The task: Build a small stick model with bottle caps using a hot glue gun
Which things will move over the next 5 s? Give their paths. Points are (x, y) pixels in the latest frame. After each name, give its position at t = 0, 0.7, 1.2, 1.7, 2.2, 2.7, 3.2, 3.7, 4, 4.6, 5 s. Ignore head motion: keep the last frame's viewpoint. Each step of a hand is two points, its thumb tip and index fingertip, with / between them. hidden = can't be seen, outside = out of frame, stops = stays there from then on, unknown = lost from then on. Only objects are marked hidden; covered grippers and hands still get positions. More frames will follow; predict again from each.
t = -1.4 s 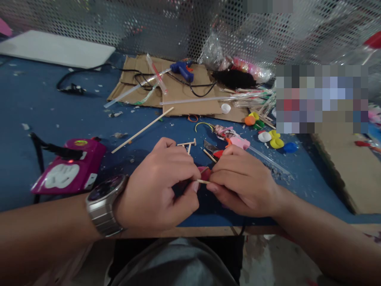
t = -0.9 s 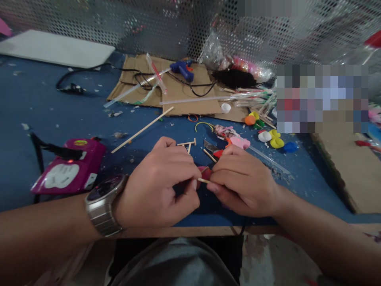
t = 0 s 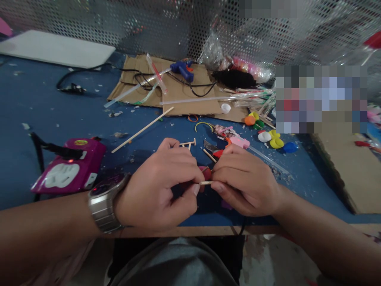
left hand: (195, 185)/(197, 196) (195, 184)/(193, 197) (193, 184)/(189, 198) (195, 187)/(192, 203) (197, 181)/(198, 196) (194, 179)/(191, 194) (194, 178)/(192, 195) (195, 177)/(196, 195) (197, 178)/(201, 198) (200, 179)/(202, 196) (195, 178)/(191, 194)
right hand: (210, 185)/(211, 189) (210, 186)/(211, 190) (210, 187)/(211, 192) (214, 188)/(212, 189) (210, 185)/(210, 185) (208, 186)/(209, 186) (207, 186)/(207, 186) (207, 186)/(206, 185) (208, 185)/(206, 182) stops

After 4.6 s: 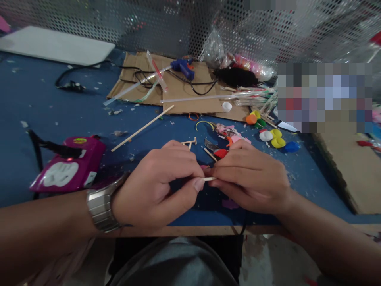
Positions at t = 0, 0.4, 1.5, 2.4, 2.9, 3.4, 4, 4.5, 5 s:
left hand: (201, 178)/(203, 195) (196, 177)/(191, 194) (187, 154)/(196, 166) (199, 171)/(202, 179) (195, 171)/(198, 186) (194, 176)/(195, 189) (192, 176)/(193, 189) (195, 174)/(200, 182) (194, 177)/(201, 186)

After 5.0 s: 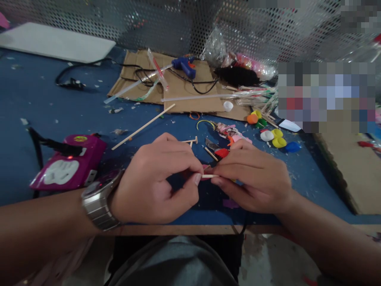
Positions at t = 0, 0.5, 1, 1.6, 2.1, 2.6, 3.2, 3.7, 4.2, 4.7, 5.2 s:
short wooden stick: (209, 176) (208, 176) (207, 177) (209, 173) (206, 175) (208, 173) (213, 172) (215, 166) (214, 171) (213, 179) (210, 174)
left hand: (196, 176)/(203, 184) (195, 172)/(197, 184) (196, 171)/(196, 183) (194, 165)/(197, 175) (193, 167)/(196, 176) (195, 165)/(195, 174) (196, 159)/(199, 170) (201, 158)/(194, 172) (202, 166)/(205, 175) (206, 176)/(205, 196) (210, 175)/(207, 177)
right hand: (212, 177)/(210, 178) (210, 178)/(208, 177) (210, 178)/(208, 178) (210, 176)/(209, 175) (208, 178)/(208, 179) (210, 177)/(209, 178) (213, 174)/(210, 173) (216, 168)/(214, 167) (214, 175)/(211, 171) (214, 180)/(211, 176) (209, 182)/(211, 180)

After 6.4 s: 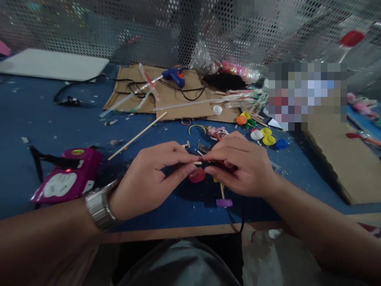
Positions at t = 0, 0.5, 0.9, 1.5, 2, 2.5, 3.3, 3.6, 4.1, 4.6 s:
short wooden stick: (197, 163) (200, 173) (208, 152) (216, 146) (213, 154) (210, 163) (211, 154) stops
pink and orange bottle cap assembly: (196, 175) (196, 175) (196, 174) (197, 176) (197, 158) (197, 156) (200, 159) stops
left hand: (195, 165)/(202, 165) (199, 177)/(204, 177) (197, 177)/(186, 176) (189, 168)/(186, 174) (181, 148)/(180, 154) (178, 148)/(180, 151) (186, 157)/(186, 157) (186, 156)/(185, 157) (186, 154)/(185, 157) (186, 157)/(189, 160)
right hand: (204, 168)/(204, 163) (201, 177)/(205, 178) (214, 157)/(214, 158) (218, 152)/(224, 156) (218, 148)/(217, 147) (209, 165)/(207, 162) (213, 162)/(214, 166) (211, 161)/(211, 164) (208, 163)/(207, 157) (207, 160)/(207, 158)

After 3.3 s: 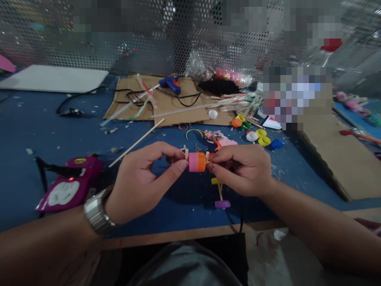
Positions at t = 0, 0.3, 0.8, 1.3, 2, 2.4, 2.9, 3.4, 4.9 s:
short wooden stick: (207, 157) (208, 159) (207, 157) (209, 157) (214, 150) (211, 154) (206, 159) hidden hidden
pink and orange bottle cap assembly: (197, 162) (197, 162) (196, 160) (197, 161) (190, 155) (187, 154) (189, 157) (188, 156) (195, 170)
left hand: (183, 161)/(183, 161) (183, 160)/(183, 161) (183, 158)/(182, 161) (183, 161)/(186, 164) (177, 153)/(178, 154) (178, 151)/(177, 151) (180, 150)/(179, 154) (180, 150)/(180, 153) (202, 182)/(194, 164)
right hand: (209, 165)/(211, 168) (208, 164)/(208, 167) (205, 165)/(203, 160) (204, 163)/(204, 161) (207, 156)/(209, 153) (206, 158)/(206, 156) (205, 160)/(204, 160) (206, 160)/(205, 159) (206, 168)/(203, 171)

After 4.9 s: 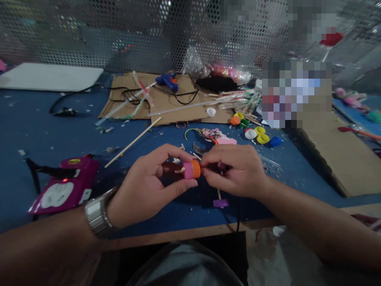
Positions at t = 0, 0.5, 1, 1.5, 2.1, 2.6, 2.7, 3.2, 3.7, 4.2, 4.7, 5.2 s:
pink and orange bottle cap assembly: (192, 169) (194, 172) (192, 169) (195, 174) (194, 172) (197, 177) (197, 177) (196, 176) (196, 180) (189, 169) (187, 163) (184, 159)
left hand: (199, 182)/(192, 163) (200, 184)/(194, 166) (202, 182)/(190, 161) (203, 188)/(194, 168) (203, 192)/(192, 167) (203, 195)/(195, 172) (203, 193)/(196, 172) (196, 183)/(196, 175) (194, 181)/(199, 182) (189, 181)/(192, 162) (190, 174)/(191, 155) (190, 169)/(187, 150)
right hand: (203, 167)/(201, 170) (207, 167)/(205, 173) (204, 169)/(202, 171) (207, 167)/(206, 173) (206, 171)/(203, 173) (209, 172)/(207, 178) (208, 172)/(207, 178) (208, 169)/(208, 175) (211, 164)/(212, 171) (213, 156)/(212, 165) (209, 157)/(204, 157) (207, 150)/(203, 149)

